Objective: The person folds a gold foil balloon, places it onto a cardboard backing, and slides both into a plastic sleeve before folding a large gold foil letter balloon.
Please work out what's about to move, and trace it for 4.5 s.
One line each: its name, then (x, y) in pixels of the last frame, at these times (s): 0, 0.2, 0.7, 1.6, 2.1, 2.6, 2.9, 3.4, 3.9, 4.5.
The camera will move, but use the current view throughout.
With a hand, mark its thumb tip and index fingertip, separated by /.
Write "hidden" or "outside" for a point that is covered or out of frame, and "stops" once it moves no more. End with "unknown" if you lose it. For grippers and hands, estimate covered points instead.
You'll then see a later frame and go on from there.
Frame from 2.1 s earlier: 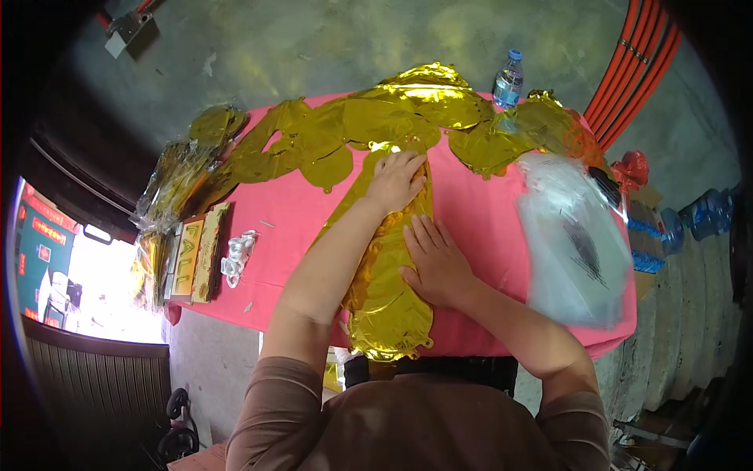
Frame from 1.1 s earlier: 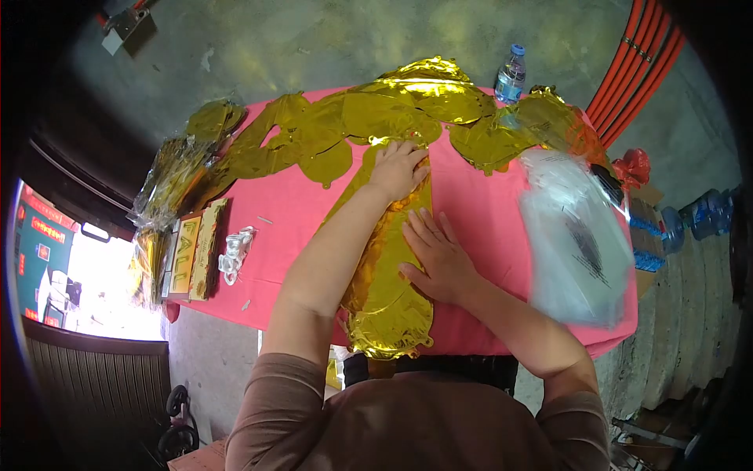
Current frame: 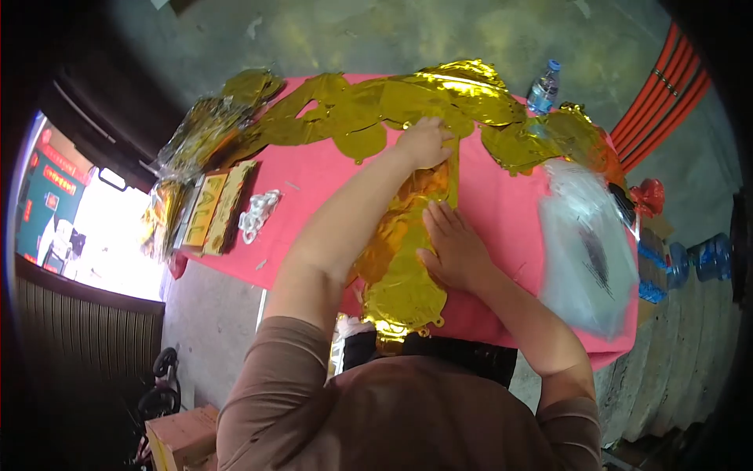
gold foil balloon: (409, 230) (402, 228) (391, 230) (415, 225) (416, 223) (412, 227) (411, 227) (412, 225) (414, 224) (407, 227)
left hand: (451, 152)/(451, 138) (390, 181)/(384, 167) (346, 233)/(333, 212) (426, 279)/(424, 267) (398, 248)/(406, 211) (387, 265)/(397, 221) (393, 272)/(401, 222) (394, 269)/(399, 220) (394, 238)/(392, 193) (373, 262)/(384, 245)

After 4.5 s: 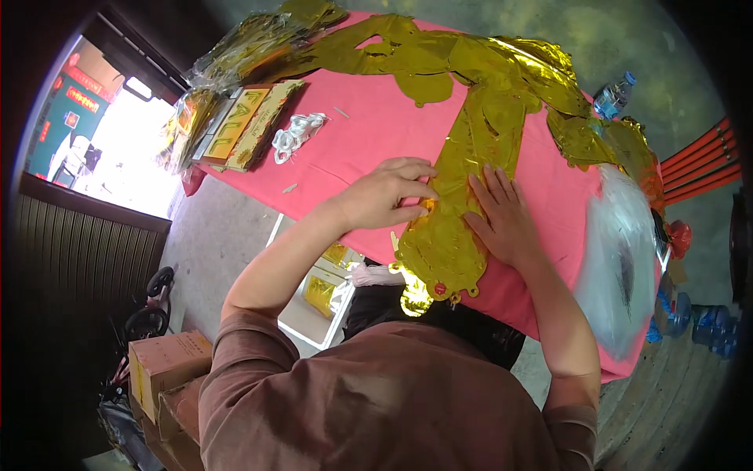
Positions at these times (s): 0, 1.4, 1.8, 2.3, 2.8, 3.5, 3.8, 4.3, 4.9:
gold foil balloon: (462, 184) (466, 181) (465, 182) (468, 184) (467, 185) (468, 178) (470, 179) (473, 181) (481, 171)
left hand: (419, 211)/(435, 196) (469, 155)/(463, 120) (463, 117)/(449, 83) (417, 188)/(438, 171) (395, 248)/(417, 226) (426, 179)/(432, 173) (436, 186)/(450, 176) (432, 184)/(447, 177) (438, 180)/(436, 183)

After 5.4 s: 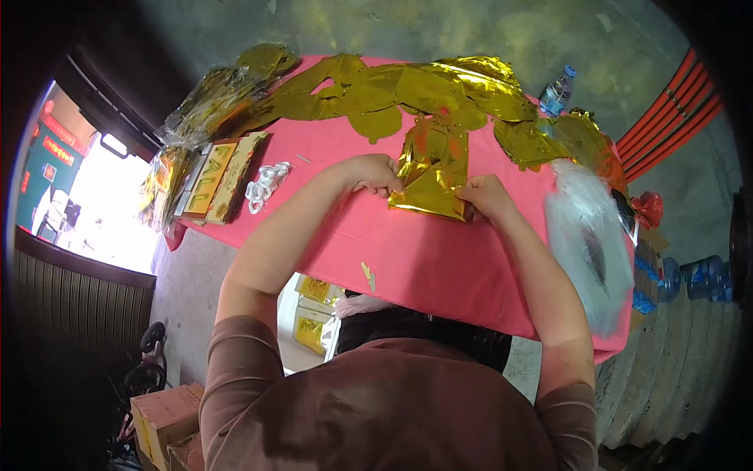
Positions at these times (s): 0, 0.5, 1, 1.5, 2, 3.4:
left hand: (402, 193)/(392, 189) (395, 179)/(392, 169) (418, 225)/(431, 198) (409, 205)/(421, 186) (387, 187)/(400, 174) (411, 177)/(409, 151)
right hand: (456, 190)/(461, 200) (455, 190)/(458, 200) (457, 198)/(459, 201) (430, 211)/(441, 175) (430, 212)/(440, 176) unknown

